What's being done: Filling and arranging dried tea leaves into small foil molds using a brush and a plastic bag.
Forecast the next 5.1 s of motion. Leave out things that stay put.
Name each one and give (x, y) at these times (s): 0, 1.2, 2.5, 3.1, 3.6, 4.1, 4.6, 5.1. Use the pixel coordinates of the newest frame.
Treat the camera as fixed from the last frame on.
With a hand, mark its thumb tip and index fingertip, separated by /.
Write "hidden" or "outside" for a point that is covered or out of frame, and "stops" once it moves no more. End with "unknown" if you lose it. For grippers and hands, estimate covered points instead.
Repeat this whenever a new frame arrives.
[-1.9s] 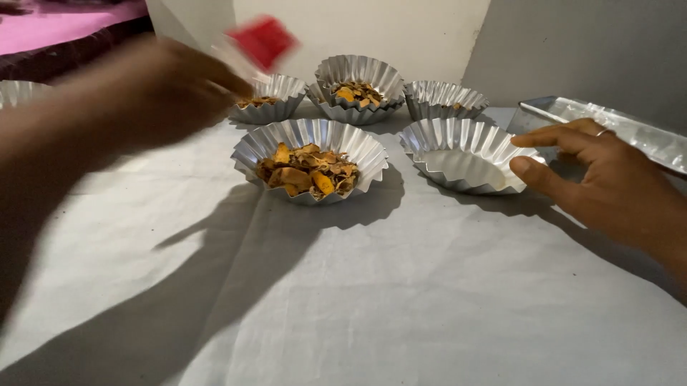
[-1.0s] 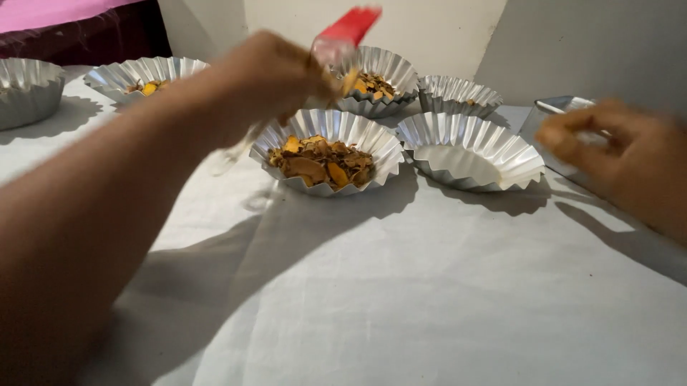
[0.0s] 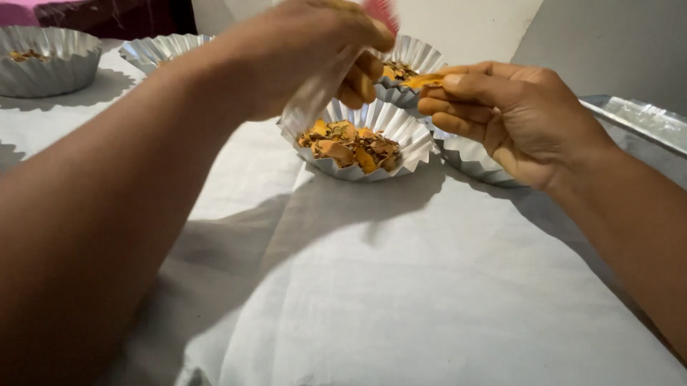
red silicone brush with clear handle: (352, 48) outside (282, 5) (287, 6) (300, 24) (282, 1) (279, 10) (319, 21)
thin dried orange slice: (425, 81) (420, 53) (481, 121) hidden hidden (501, 162) hidden hidden
broad dried orange slice: hidden hidden hidden (359, 138) (388, 78) (486, 84) (487, 157) (487, 157)
left hand: (391, 48)/(382, 59) outside outside (293, 4)/(306, 8) (307, 18)/(323, 25) outside/(299, 5) (286, 1)/(295, 13) (335, 19)/(348, 24)
right hand: (447, 82)/(434, 83) (447, 47)/(438, 49) (494, 91)/(498, 96) (356, 143)/(363, 150) (406, 90)/(397, 103) (486, 92)/(490, 106) (377, 123)/(363, 103) (386, 96)/(377, 112)

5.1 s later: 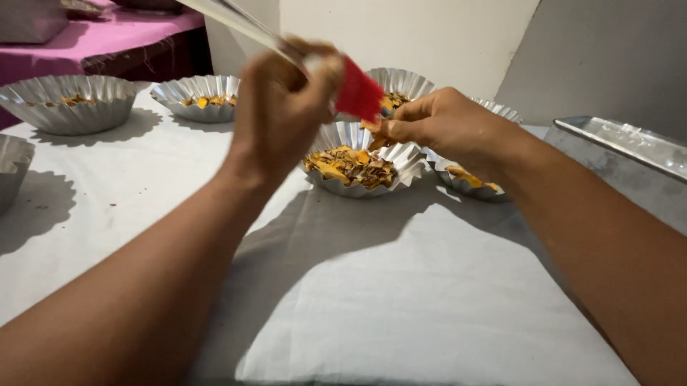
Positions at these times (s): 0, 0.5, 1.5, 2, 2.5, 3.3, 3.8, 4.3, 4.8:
red silicone brush with clear handle: (322, 73) (306, 79) (303, 79) (305, 84) (311, 80) (320, 85) (306, 67) (307, 71) (315, 58)
dried orange slice: (376, 131) (440, 109) hidden hidden hidden hidden hidden hidden hidden
small dried orange slice: hidden hidden hidden hidden (369, 150) (390, 112) (465, 100) hidden hidden
pinch of dried orange slices: hidden hidden hidden hidden hidden hidden hidden (358, 168) (379, 111)
left hand: (335, 72)/(346, 74) (316, 79)/(328, 80) (299, 87)/(298, 111) (301, 86)/(302, 110) (311, 76)/(328, 101) (325, 73)/(346, 96) (315, 62)/(330, 79) (310, 63)/(326, 73) (327, 48)/(334, 52)
right hand: (381, 129)/(374, 143) (442, 111)/(439, 128) (366, 185)/(355, 189) (374, 184)/(385, 194) (369, 150)/(366, 154) (387, 100)/(385, 98) (465, 85)/(457, 89) (351, 174)/(349, 155) (377, 94)/(381, 90)

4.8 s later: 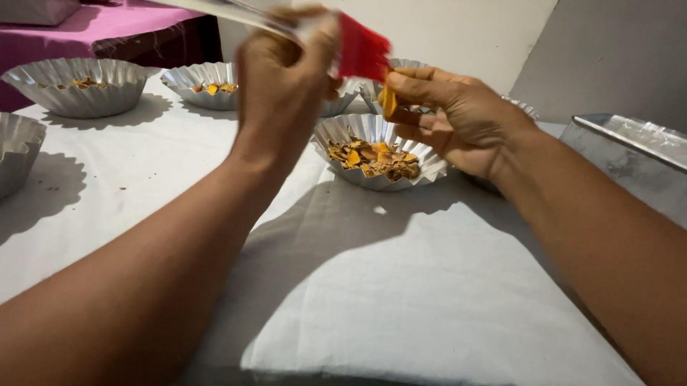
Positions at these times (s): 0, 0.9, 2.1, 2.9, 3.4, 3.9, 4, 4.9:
red silicone brush with clear handle: (324, 43) (324, 67) (352, 78) (332, 82) (332, 84) (330, 75) (332, 74) (333, 92)
pinch of dried orange slices: (389, 101) (499, 166) hidden hidden hidden hidden hidden hidden
pinch of dried orange slices: hidden hidden hidden (391, 168) (395, 166) (387, 146) (395, 109) (496, 79)
left hand: (337, 32)/(345, 37) (331, 65)/(345, 67) (359, 75)/(374, 85) (334, 80)/(354, 87) (332, 80)/(354, 93) (337, 68)/(350, 72) (344, 74)/(359, 78) (333, 88)/(345, 111)
right hand: (387, 83)/(391, 79) (466, 113)/(476, 114) (413, 85)/(415, 83) (402, 184)/(392, 176) (401, 172)/(396, 183) (391, 148)/(384, 140) (393, 121)/(389, 116) (493, 89)/(489, 84)

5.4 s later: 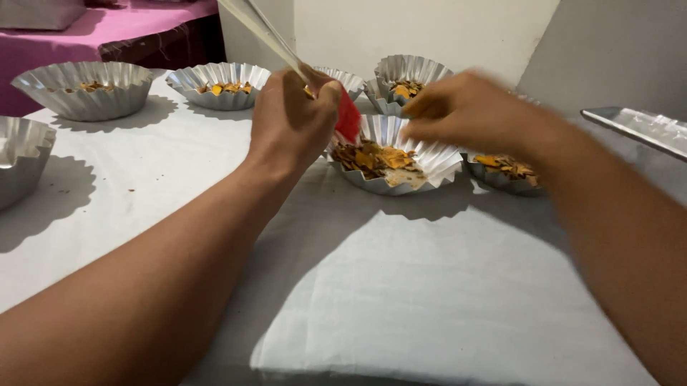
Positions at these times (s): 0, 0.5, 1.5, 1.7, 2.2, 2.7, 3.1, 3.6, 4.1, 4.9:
red silicone brush with clear handle: (324, 94) (331, 93) (369, 79) (350, 84) (332, 76) (339, 85) (343, 69) (341, 89) (326, 104) (340, 103)
pinch of dried orange slices: hidden (381, 160) (416, 95) (464, 75) hidden hidden hidden hidden hidden hidden
pinch of dried orange slices: hidden hidden hidden hidden hidden (398, 159) (409, 106) (494, 97) hidden hidden
left hand: (330, 85)/(341, 94) (335, 86)/(345, 105) (382, 77)/(387, 91) (355, 77)/(369, 91) (336, 70)/(352, 86) (339, 77)/(348, 104) (352, 55)/(359, 64) (339, 84)/(333, 109) (329, 99)/(323, 125) (350, 88)/(349, 106)
right hand: (404, 139)/(407, 121) (390, 163)/(382, 156) (415, 88)/(418, 87) (468, 65)/(465, 63) (404, 155)/(410, 138) (400, 158)/(391, 156) (414, 87)/(413, 91) (501, 84)/(487, 84) (420, 137)/(426, 143) (395, 168)/(399, 162)

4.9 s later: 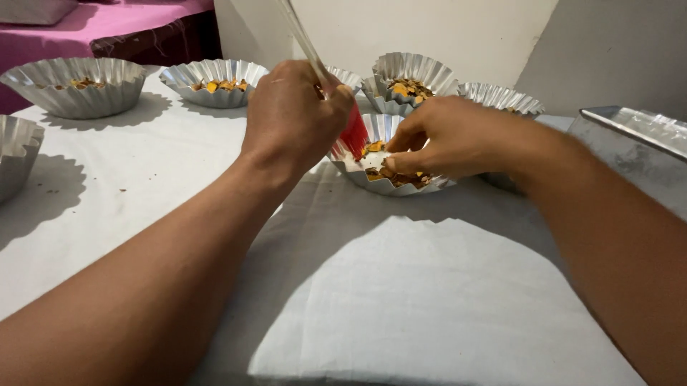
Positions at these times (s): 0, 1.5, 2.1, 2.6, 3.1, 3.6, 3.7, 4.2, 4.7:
red silicone brush with clear handle: (335, 101) (339, 101) (323, 80) (325, 81) (351, 80) (343, 60) (346, 68) (396, 104) (341, 67)
pinch of dried orange slices: (391, 159) (472, 88) hidden hidden hidden hidden hidden hidden hidden
pinch of dried orange slices: hidden hidden hidden (381, 166) (410, 96) (453, 67) (492, 86) hidden hidden
left hand: (345, 85)/(344, 104) (340, 95)/(356, 104) (327, 71)/(339, 79) (326, 72)/(341, 79) (357, 59)/(365, 68) (354, 57)/(365, 69) (367, 73)/(367, 99) (416, 118)/(397, 139) (349, 61)/(362, 75)
right hand: (391, 167)/(395, 161) (481, 82)/(472, 79) (392, 154)/(399, 145) (390, 171)/(383, 176) (416, 85)/(415, 83) (468, 82)/(454, 69) (496, 89)/(489, 85) (474, 111)/(471, 111) (407, 178)/(380, 169)

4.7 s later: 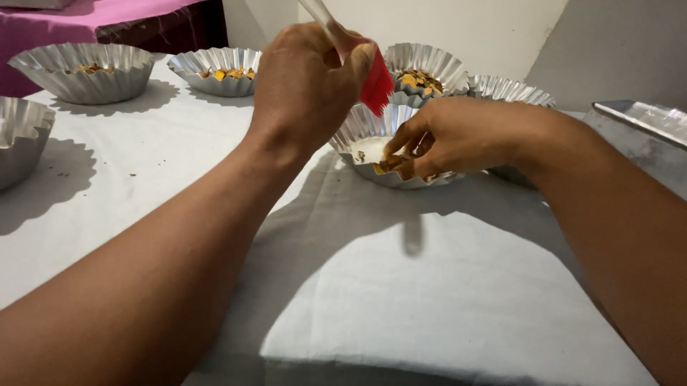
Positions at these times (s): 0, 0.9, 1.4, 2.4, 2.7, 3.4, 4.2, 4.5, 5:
red silicone brush with clear handle: (354, 56) (364, 72) (349, 72) (351, 80) (353, 81) (353, 53) (390, 108) (381, 107) (326, 50)
pinch of dried orange slices: (393, 163) (410, 107) (459, 68) hidden hidden hidden hidden hidden hidden
pinch of dried brown bits: hidden hidden hidden (401, 163) (412, 166) (419, 106) hidden hidden hidden
left hand: (363, 49)/(375, 64) (367, 63)/(383, 68) (349, 74)/(346, 102) (351, 75)/(351, 102) (354, 78)/(354, 103) (368, 35)/(376, 45) (407, 101)/(401, 118) (394, 100)/(385, 120) (328, 31)/(321, 63)
right hand: (417, 170)/(390, 160) (416, 91)/(413, 94) (468, 65)/(456, 69) (416, 174)/(401, 180) (416, 171)/(410, 176) (423, 96)/(417, 92) (518, 109)/(521, 118) (478, 85)/(484, 93) (387, 145)/(349, 145)

